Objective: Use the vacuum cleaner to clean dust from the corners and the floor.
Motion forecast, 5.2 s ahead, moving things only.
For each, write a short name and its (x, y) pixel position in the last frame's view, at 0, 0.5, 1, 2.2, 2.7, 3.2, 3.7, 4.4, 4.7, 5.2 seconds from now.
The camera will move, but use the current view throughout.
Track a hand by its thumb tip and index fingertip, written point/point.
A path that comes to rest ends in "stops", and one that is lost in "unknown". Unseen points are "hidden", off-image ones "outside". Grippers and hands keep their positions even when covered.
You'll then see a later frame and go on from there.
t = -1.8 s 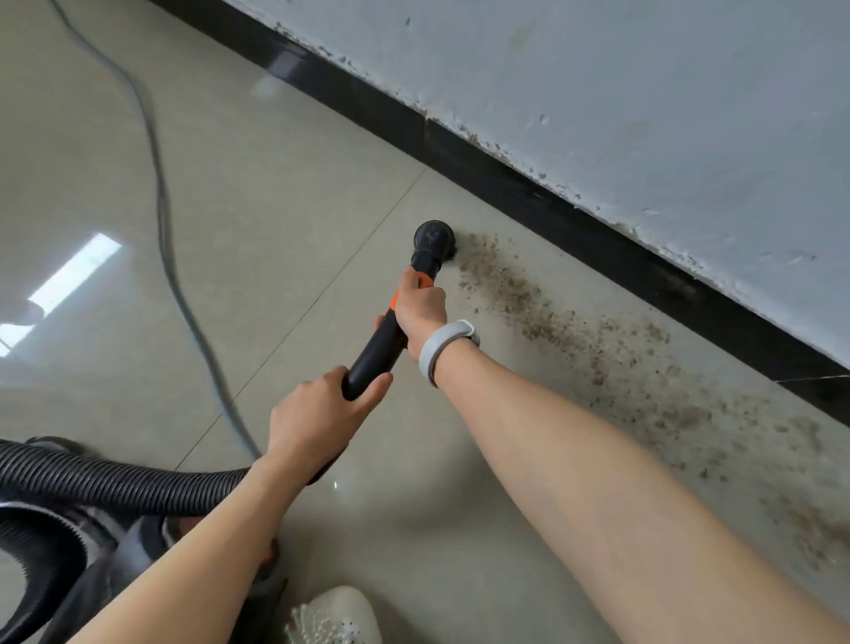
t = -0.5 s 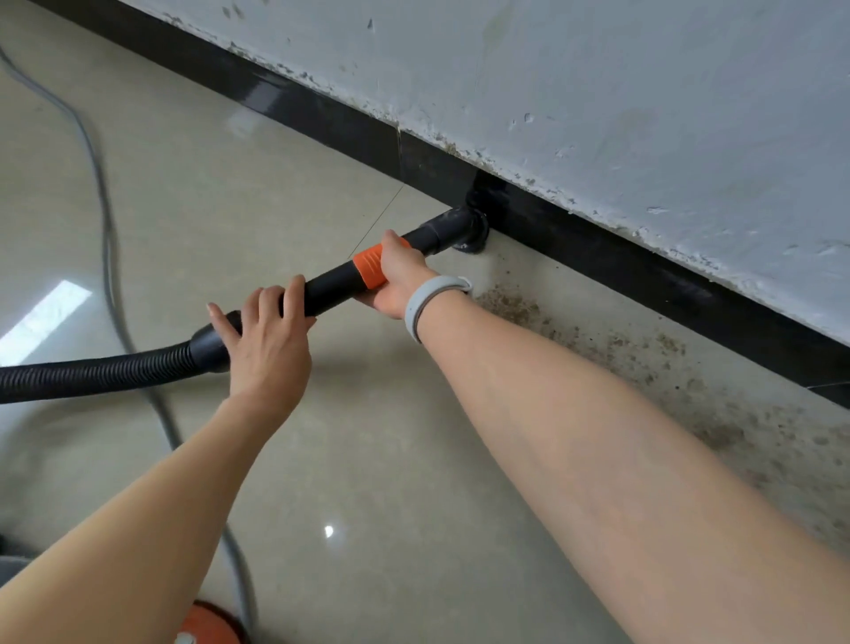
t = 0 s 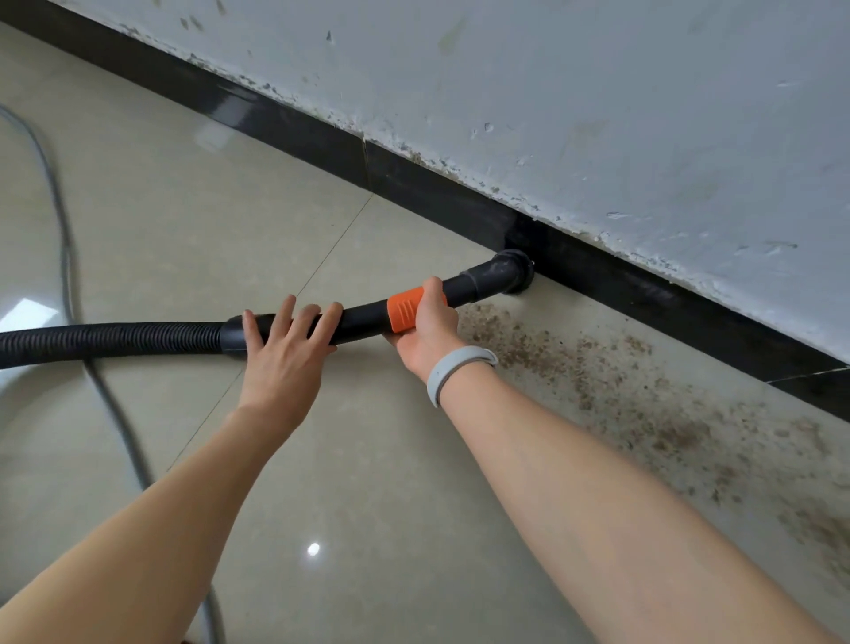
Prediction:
black vacuum hose wand with orange collar and round nozzle: (404, 311) (499, 345) (442, 328) (507, 369) (612, 400) (474, 345) (352, 356) (330, 411) (324, 380) (333, 379)
left hand: (314, 352)/(327, 309) (397, 373)/(421, 329) (361, 370)/(350, 333) (426, 425)/(439, 372) (548, 420)/(563, 372) (430, 400)/(402, 377) (311, 400)/(259, 413) (312, 449)/(256, 472) (295, 409)/(246, 415) (294, 415)/(245, 416)
right hand: (418, 283)/(410, 296) (515, 312)/(502, 328) (449, 294)/(439, 309) (514, 333)/(503, 352) (620, 361)/(605, 379) (476, 314)/(471, 330) (361, 315)/(357, 337) (345, 366)/(341, 390) (339, 334)/(332, 363) (407, 351)/(379, 308)

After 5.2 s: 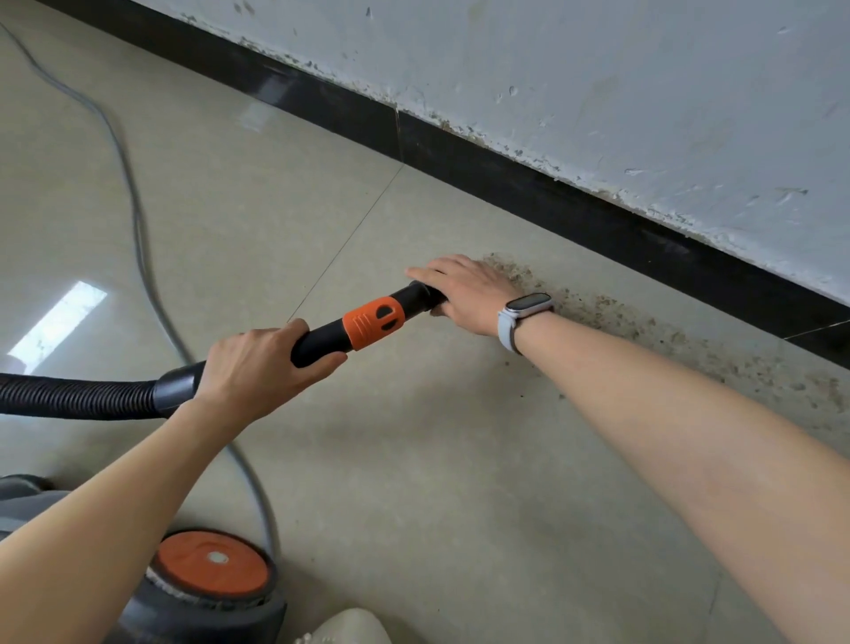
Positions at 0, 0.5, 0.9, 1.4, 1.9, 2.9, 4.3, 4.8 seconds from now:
black vacuum hose wand with orange collar and round nozzle: (371, 323) (356, 354) (351, 384) (331, 357) (317, 404) (364, 416) (398, 336) (387, 318)
left hand: (339, 348)/(297, 349) (353, 378)/(321, 348) (338, 411)/(317, 381) (326, 382)/(286, 370) (306, 432)/(274, 414) (354, 440)/(316, 421) (365, 380)/(338, 384) (346, 373)/(314, 403)
right hand: (435, 302)/(410, 263) (428, 350)/(419, 318) (467, 384)/(458, 337) (482, 482)/(451, 420) (481, 486)/(451, 418) (519, 515)/(481, 442) (420, 292)/(432, 300) (377, 288)/(383, 302)

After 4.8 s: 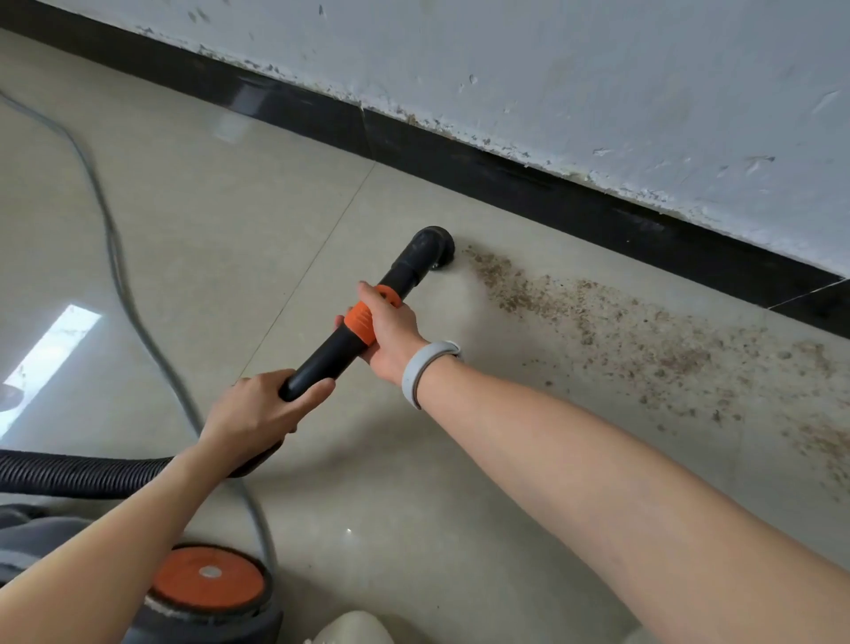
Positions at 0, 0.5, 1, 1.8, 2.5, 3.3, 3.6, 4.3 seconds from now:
black vacuum hose wand with orange collar and round nozzle: (365, 319) (409, 338) (361, 319) (403, 321) (427, 357) (462, 339) (451, 406) (489, 335)
left hand: (327, 377)/(297, 410) (359, 397)/(321, 407) (327, 390)/(286, 410) (367, 387)/(341, 407) (394, 425)/(355, 446) (425, 412)/(391, 429) (405, 479)/(367, 471) (457, 407)/(422, 419)
right hand: (352, 290)/(361, 303) (408, 318)/(405, 328) (351, 294)/(363, 307) (392, 288)/(401, 310) (427, 329)/(436, 351) (459, 312)/(460, 332) (447, 357)/(448, 387) (484, 305)/(480, 333)

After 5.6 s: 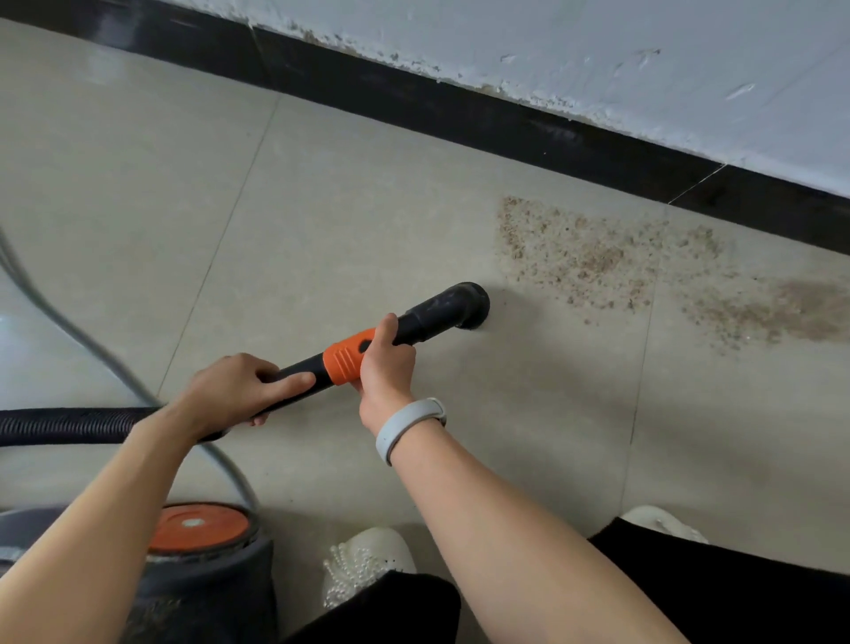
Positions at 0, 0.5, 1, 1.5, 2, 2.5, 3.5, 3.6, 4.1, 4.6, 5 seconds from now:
black vacuum hose wand with orange collar and round nozzle: (349, 357) (352, 354) (390, 294) (414, 290) (442, 236) (451, 299) (486, 346) (470, 334) (460, 250) (513, 283) (517, 340)
left hand: (315, 376)/(268, 411) (314, 375)/(274, 407) (355, 317)/(327, 362) (389, 313)/(351, 352) (416, 259)/(385, 306) (426, 318)/(384, 359) (454, 358)/(404, 383) (436, 347)/(390, 375) (432, 271)/(403, 313) (489, 308)/(456, 347) (497, 365)/(447, 390)
right hand: (386, 316)/(375, 338) (388, 315)/(380, 337) (412, 248)/(408, 275) (438, 248)/(431, 277) (461, 193)/(452, 222) (480, 255)/(470, 279) (524, 308)/(505, 328) (507, 296)/(491, 317) (484, 205)/(472, 232) (534, 241)/(515, 264) (547, 298)/(529, 318)

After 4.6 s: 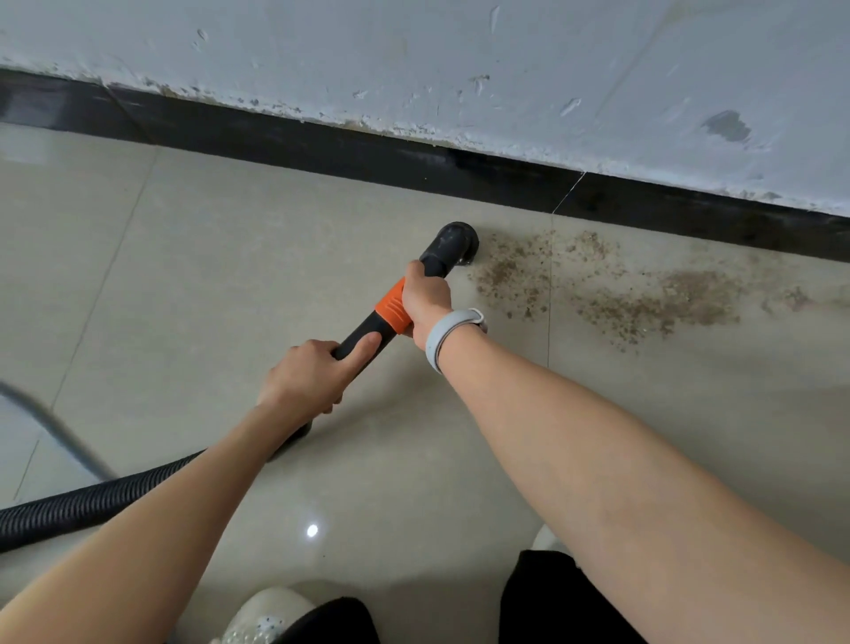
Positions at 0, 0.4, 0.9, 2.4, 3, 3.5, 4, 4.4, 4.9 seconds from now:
black vacuum hose wand with orange collar and round nozzle: (396, 307) (409, 363) (461, 370) (443, 315) (456, 403) (466, 351) (493, 289) (461, 282) (497, 285)
left hand: (372, 335)/(346, 379) (380, 392)/(342, 425) (428, 391)/(384, 421) (420, 339)/(385, 377) (426, 425)/(373, 443) (436, 371)/(391, 398) (469, 310)/(428, 341) (444, 309)/(404, 343) (478, 310)/(438, 343)
right hand: (409, 263)/(401, 287) (432, 317)/(425, 339) (482, 327)/(465, 349) (457, 269)/(446, 294) (485, 365)/(468, 382) (489, 307)/(470, 331) (505, 252)/(493, 276) (473, 246)/(460, 269) (507, 248)/(494, 271)

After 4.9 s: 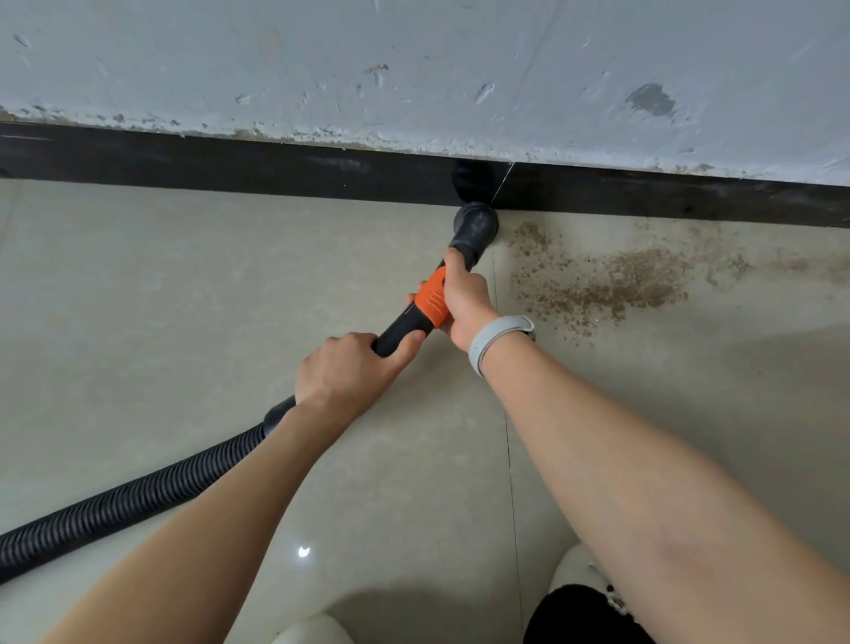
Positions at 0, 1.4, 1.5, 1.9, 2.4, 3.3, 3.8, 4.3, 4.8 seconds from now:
black vacuum hose wand with orange collar and round nozzle: (434, 297) (572, 416) (553, 415) (446, 405) (563, 400) (533, 423) (477, 371) (501, 298) (551, 292)
left hand: (415, 329)/(376, 372) (540, 442)/(480, 458) (524, 442)/(466, 459) (409, 434)/(369, 469) (549, 437)/(518, 471) (534, 461)/(480, 489) (459, 413)/(435, 460) (491, 336)/(461, 375) (544, 324)/(510, 353)
right hand: (441, 254)/(432, 280) (585, 377)/(570, 395) (572, 379)/(558, 398) (478, 355)/(456, 376) (567, 351)/(548, 375) (537, 372)/(517, 393) (480, 320)/(468, 348) (496, 253)/(492, 277) (546, 250)/(533, 274)

